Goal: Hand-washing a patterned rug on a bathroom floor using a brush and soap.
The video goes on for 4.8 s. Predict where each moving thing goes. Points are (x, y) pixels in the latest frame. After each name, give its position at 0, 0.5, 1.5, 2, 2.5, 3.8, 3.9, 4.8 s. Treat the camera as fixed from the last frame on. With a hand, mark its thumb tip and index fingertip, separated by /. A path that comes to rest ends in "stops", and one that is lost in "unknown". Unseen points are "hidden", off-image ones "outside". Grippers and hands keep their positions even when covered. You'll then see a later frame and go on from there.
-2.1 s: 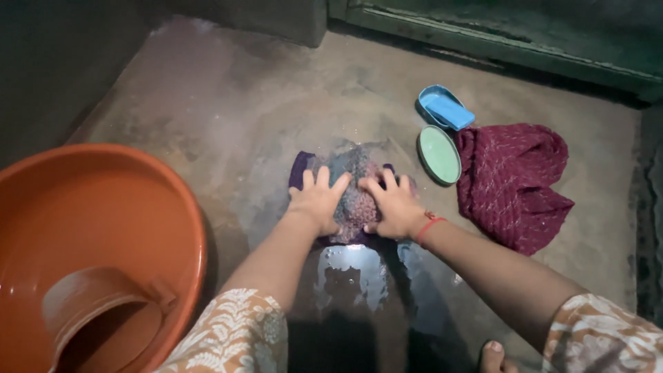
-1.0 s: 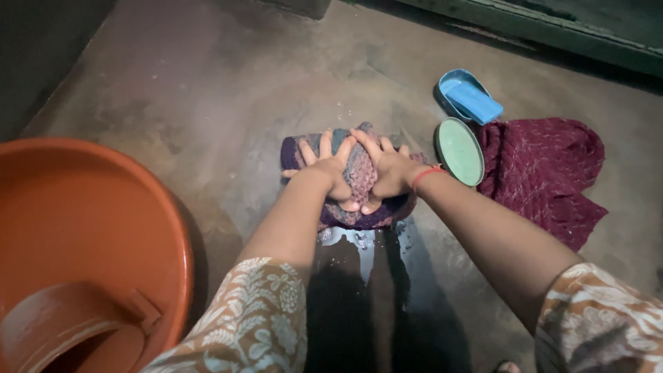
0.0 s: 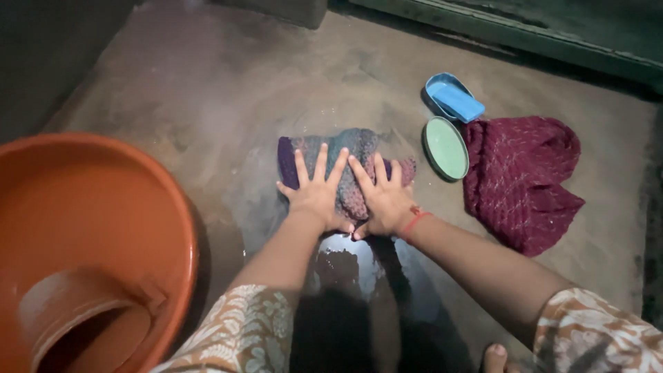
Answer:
multicolored knitted rug: (347, 176) (350, 172) (350, 188) (350, 178) (347, 149) (341, 190) stops
left hand: (349, 234)/(346, 150) (349, 205)/(347, 135) (347, 237)/(345, 150) (347, 199)/(345, 136) (343, 163)/(327, 116) (329, 155)/(323, 147) (342, 154)/(323, 136) (324, 173)/(315, 149)
right hand: (358, 242)/(350, 158) (366, 210)/(357, 132) (358, 247)/(352, 167) (368, 207)/(368, 144) (369, 162)/(376, 119) (386, 165)/(380, 158) (385, 165)/(378, 150) (403, 150)/(415, 129)

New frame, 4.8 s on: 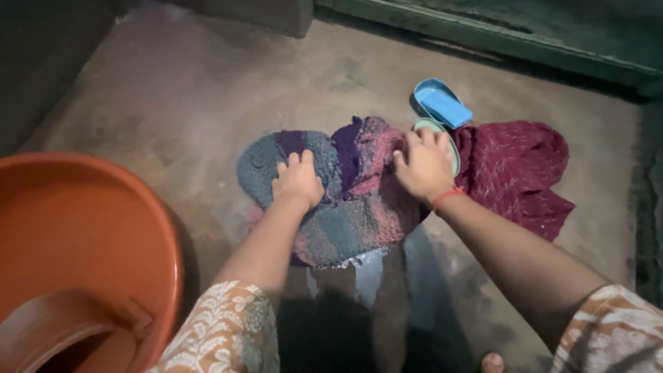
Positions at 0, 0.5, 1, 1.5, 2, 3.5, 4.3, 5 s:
multicolored knitted rug: (337, 195) (342, 193) (329, 194) (330, 186) (335, 179) (309, 163) (303, 173) (297, 175)
left hand: (319, 181)/(309, 157) (320, 205)/(310, 154) (317, 197)/(291, 156) (320, 177)/(293, 130) (336, 221)/(307, 183) (302, 130)/(319, 152) (335, 131)/(341, 154) (328, 132)/(342, 143)
right hand: (395, 155)/(406, 135) (365, 160)/(374, 148) (380, 157)/(385, 140) (380, 194)/(376, 164) (384, 225)/(383, 193) (315, 134)/(314, 165) (350, 132)/(343, 156) (349, 126)/(342, 149)

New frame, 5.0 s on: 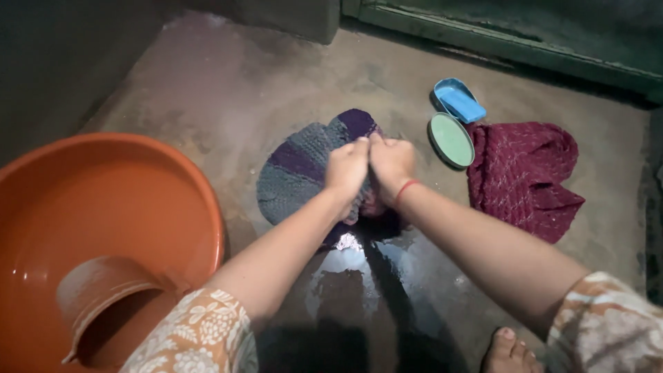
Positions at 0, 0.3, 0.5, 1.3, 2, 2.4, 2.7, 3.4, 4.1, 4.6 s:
multicolored knitted rug: (323, 176) (326, 178) (321, 175) (324, 178) (329, 176) (331, 177) (335, 178) stops
left hand: (354, 138)/(365, 149) (340, 136)/(350, 152) (349, 140)/(352, 158) (357, 143)/(361, 159) (366, 147)/(368, 163) (366, 147)/(372, 166) (370, 130)/(364, 158) (337, 110)/(350, 143) (342, 135)/(349, 154) (349, 144)/(360, 161)
right hand: (374, 133)/(366, 154) (354, 140)/(351, 168) (373, 130)/(363, 152) (379, 138)/(368, 156) (391, 134)/(378, 157) (397, 127)/(394, 148) (378, 136)/(368, 133) (351, 135)/(352, 163) (361, 144)/(352, 170) (367, 141)/(361, 170)

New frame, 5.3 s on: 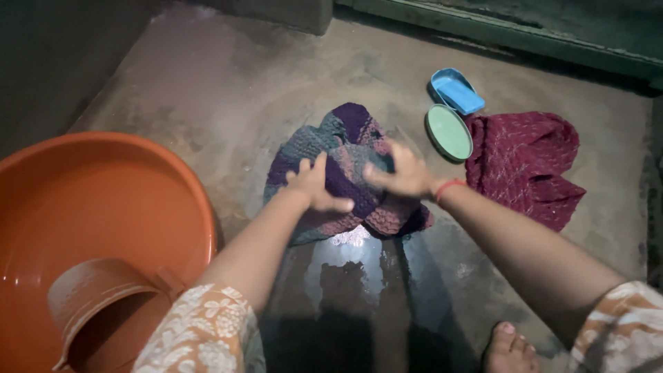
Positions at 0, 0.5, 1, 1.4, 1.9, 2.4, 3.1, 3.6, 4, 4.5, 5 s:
multicolored knitted rug: (346, 174) (336, 169) (349, 158) (355, 164) (349, 164) (365, 163) (357, 162) (377, 156) stops
orange plastic mug: (107, 309) (107, 309) (107, 309) (107, 309) (107, 309) (107, 309) (107, 309) (107, 309) (113, 292) (119, 287) (119, 256)
left hand: (352, 203)/(319, 149) (364, 213)/(339, 145) (337, 179)/(346, 163) (357, 197)/(361, 177) (339, 176)/(338, 159) (321, 159)/(316, 151) (349, 141)/(338, 135) (204, 170)/(191, 154) (194, 256)/(154, 225) (184, 260)/(138, 228) (166, 204)/(112, 213)
right hand: (367, 174)/(385, 140) (392, 184)/(386, 141) (411, 203)/(401, 174) (391, 195)/(391, 165) (368, 160)/(371, 151) (330, 155)/(330, 149) (369, 150)/(367, 146) (204, 168)/(202, 163) (193, 249)/(191, 215) (194, 252)/(205, 223) (162, 202)/(198, 188)

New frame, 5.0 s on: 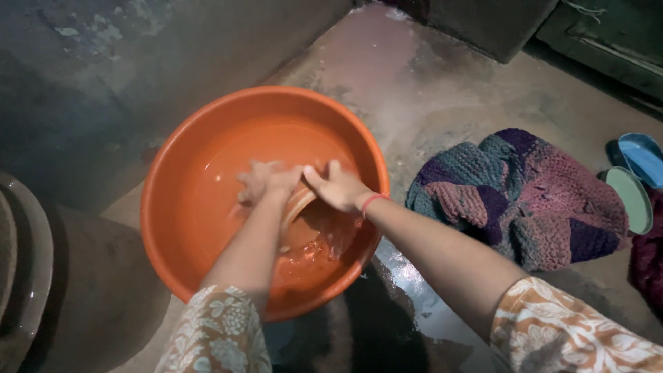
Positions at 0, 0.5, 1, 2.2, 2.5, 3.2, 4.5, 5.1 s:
multicolored knitted rug: (518, 199) (518, 199) (518, 199) (518, 199) (518, 199) (518, 199) (490, 207) (473, 212)
orange plastic mug: (295, 207) (298, 187) (319, 147) (538, 141) (525, 90) (354, 118) (424, 178) (424, 178)
left hand: (306, 175)/(256, 167) (295, 156)/(257, 167) (276, 125)/(275, 129) (469, 108)/(459, 109) (363, 56)/(346, 83) (310, 120)/(297, 115) (484, 193)/(482, 168) (463, 244)/(469, 194)
right hand: (307, 172)/(329, 169) (313, 167)/(326, 165) (322, 149)/(323, 140) (517, 131)/(506, 134) (411, 118)/(410, 108) (357, 159)/(330, 146) (510, 207)/(516, 187) (509, 285)/(507, 238)

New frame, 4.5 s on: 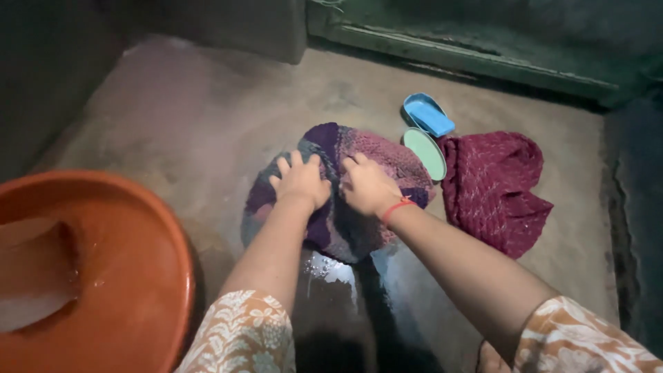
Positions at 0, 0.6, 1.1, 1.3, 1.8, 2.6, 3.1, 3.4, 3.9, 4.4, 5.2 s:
multicolored knitted rug: (338, 191) (333, 198) (327, 213) (333, 213) (332, 193) (330, 185) (331, 184) (332, 194) (336, 195) (336, 189) (335, 198)
left hand: (320, 183)/(314, 159) (331, 232)/(322, 183) (305, 211)/(315, 187) (302, 182)/(295, 160) (331, 165)/(324, 180) (330, 172)/(319, 171) (329, 178)/(321, 182) (333, 185)/(322, 185) (336, 190)/(317, 167) (329, 193)/(318, 171) (319, 206)/(308, 187)
right hand: (345, 188)/(345, 167) (371, 256)/(365, 211) (365, 194)/(350, 190) (352, 180)/(370, 156) (333, 187)/(339, 180) (337, 200)/(342, 185) (337, 181)/(347, 172) (340, 206)/(348, 184) (351, 195)/(346, 168) (353, 211)/(347, 188) (346, 215)/(346, 187)

